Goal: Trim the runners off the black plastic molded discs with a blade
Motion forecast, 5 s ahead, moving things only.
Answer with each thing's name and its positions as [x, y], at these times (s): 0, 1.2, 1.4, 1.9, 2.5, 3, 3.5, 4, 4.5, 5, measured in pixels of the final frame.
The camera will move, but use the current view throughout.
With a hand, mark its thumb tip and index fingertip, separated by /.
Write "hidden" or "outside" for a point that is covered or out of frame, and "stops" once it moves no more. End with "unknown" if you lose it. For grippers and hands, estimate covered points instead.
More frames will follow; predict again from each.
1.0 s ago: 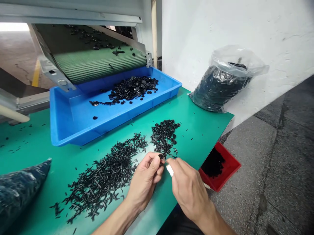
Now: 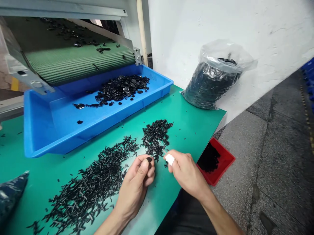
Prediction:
thin trimming knife with pale handle: [164, 157] hidden hidden [164, 164] [208, 187] [204, 197] [200, 198] [201, 197] [164, 155] [201, 174]
black plastic disc: hidden [162, 150] [156, 160] [156, 161] [155, 160] [156, 163] [155, 165] [155, 165] [150, 159] hidden
left hand: [149, 158]/[153, 161] [149, 152]/[153, 158] [153, 158]/[158, 159] [154, 160]/[158, 157] [155, 161]/[155, 157] [159, 165]/[158, 159] [158, 166]/[157, 161] [157, 166]/[155, 163] [151, 158]/[153, 153] [144, 154]/[143, 150]
right hand: [176, 161]/[170, 167] [171, 152]/[159, 149] [168, 161]/[152, 160] [174, 167]/[163, 155] [177, 171]/[163, 168] [170, 173]/[159, 170] [165, 175]/[156, 173] [166, 173]/[158, 179] [175, 160]/[167, 163] [173, 155]/[168, 156]

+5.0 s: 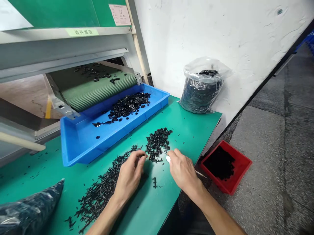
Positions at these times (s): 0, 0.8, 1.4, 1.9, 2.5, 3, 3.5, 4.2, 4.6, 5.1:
thin trimming knife with pale handle: [200, 174] [197, 190] [175, 191] [185, 176] [177, 170] [170, 171] [173, 182] [183, 181] [183, 190] [180, 190]
black plastic disc: hidden hidden hidden hidden hidden hidden [135, 174] [142, 175] stops
left hand: [147, 158]/[147, 155] outside outside unknown
right hand: [174, 158]/[169, 160] [165, 178]/[162, 177] [147, 186]/[140, 188] [157, 168]/[153, 168] [148, 166]/[144, 166] [142, 167]/[138, 168] [144, 172]/[137, 176] [158, 177]/[148, 180] [155, 179]/[148, 178] [153, 179]/[147, 174]

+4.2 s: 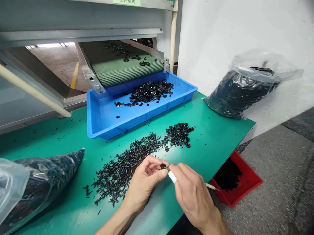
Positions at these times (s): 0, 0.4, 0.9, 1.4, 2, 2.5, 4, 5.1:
thin trimming knife with pale handle: [209, 185] [209, 196] [206, 194] [164, 166] [202, 169] [167, 165] [177, 161] [189, 158]
black plastic disc: hidden hidden hidden hidden [166, 147] [164, 163] [163, 163] hidden
left hand: [168, 170]/[161, 166] [165, 168]/[160, 164] [164, 166]/[157, 164] [163, 165]/[160, 163] [160, 160]/[160, 159] [164, 161]/[166, 159] [166, 162]/[164, 162] [187, 153]/[184, 151]
right hand: [178, 173]/[167, 173] [176, 174]/[167, 170] [174, 173]/[166, 166] [174, 173]/[173, 183] [174, 151]/[168, 150] [173, 170]/[161, 164] [186, 161]/[181, 166] [199, 162]/[189, 162]

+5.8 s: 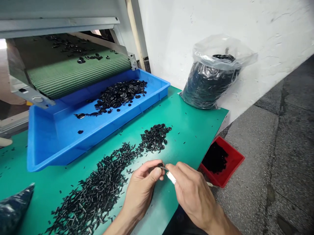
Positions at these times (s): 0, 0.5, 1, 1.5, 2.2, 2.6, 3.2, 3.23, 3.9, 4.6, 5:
thin trimming knife with pale handle: [166, 169] [162, 167] [202, 158] [164, 163] [210, 187] [208, 187] [167, 156] [168, 155] [169, 159] [170, 163] [207, 177]
black plastic disc: [160, 166] [158, 167] [154, 163] hidden hidden hidden hidden hidden hidden hidden hidden
black plastic disc: hidden hidden [165, 141] [161, 163] [159, 164] [161, 164] [159, 162] [159, 161] hidden hidden hidden
left hand: [162, 169]/[161, 162] [160, 167]/[161, 164] [156, 158]/[157, 161] [161, 163]/[162, 160] [156, 161]/[160, 163] [159, 163]/[162, 162] [160, 162]/[161, 161] [159, 161]/[161, 161] [156, 157]/[160, 154] [156, 160]/[158, 159] [157, 163]/[160, 158]
right hand: [178, 174]/[164, 169] [172, 172]/[164, 178] [174, 143]/[167, 139] [172, 164]/[158, 160] [176, 169]/[167, 171] [173, 171]/[166, 173] [176, 164]/[171, 171] [177, 162]/[171, 168] [168, 159]/[157, 157] [178, 166]/[165, 163] [174, 169]/[165, 172]

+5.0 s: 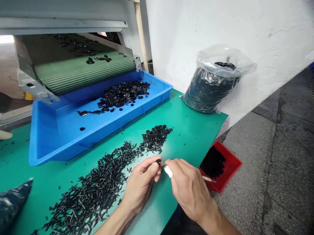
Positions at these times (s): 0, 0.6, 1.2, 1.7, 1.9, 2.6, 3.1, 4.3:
thin trimming knife with pale handle: [206, 178] [163, 163] [168, 154] [202, 143] [208, 153] [166, 158] [164, 163] [200, 149]
black plastic disc: hidden hidden hidden [171, 130] [172, 136] [160, 158] [159, 159] hidden
left hand: [159, 162]/[161, 158] [161, 162]/[162, 158] [159, 160]/[160, 156] [155, 154]/[158, 153] [157, 154]/[156, 160] [159, 159]/[161, 154] [162, 162]/[159, 157] [149, 151]/[150, 160]
right hand: [174, 169]/[165, 171] [173, 168]/[168, 176] [177, 159]/[166, 154] [178, 131]/[171, 130] [180, 138]/[170, 136] [177, 164]/[162, 153] [173, 167]/[163, 166] [175, 135]/[168, 132]

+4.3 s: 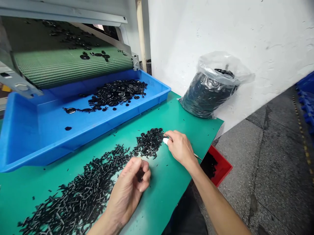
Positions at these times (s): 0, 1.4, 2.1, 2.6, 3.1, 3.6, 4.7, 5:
thin trimming knife with pale handle: [196, 155] [162, 171] [161, 173] [154, 167] [168, 141] [196, 154] [166, 164] [167, 167]
black plastic disc: [165, 136] [153, 165] [154, 166] [150, 167] [147, 163] hidden hidden hidden
left hand: [143, 158]/[144, 167] [154, 166]/[153, 164] [154, 166]/[154, 164] [152, 166]/[153, 164] [147, 162]/[148, 159] [142, 158]/[144, 171] [155, 165]/[159, 163] [155, 166]/[157, 161]
right hand: [172, 140]/[164, 136] [174, 177]/[160, 172] [170, 181]/[159, 173] [162, 174]/[156, 182] [173, 148]/[165, 148] [171, 141]/[164, 142] [170, 169]/[157, 165] [176, 172]/[161, 158]

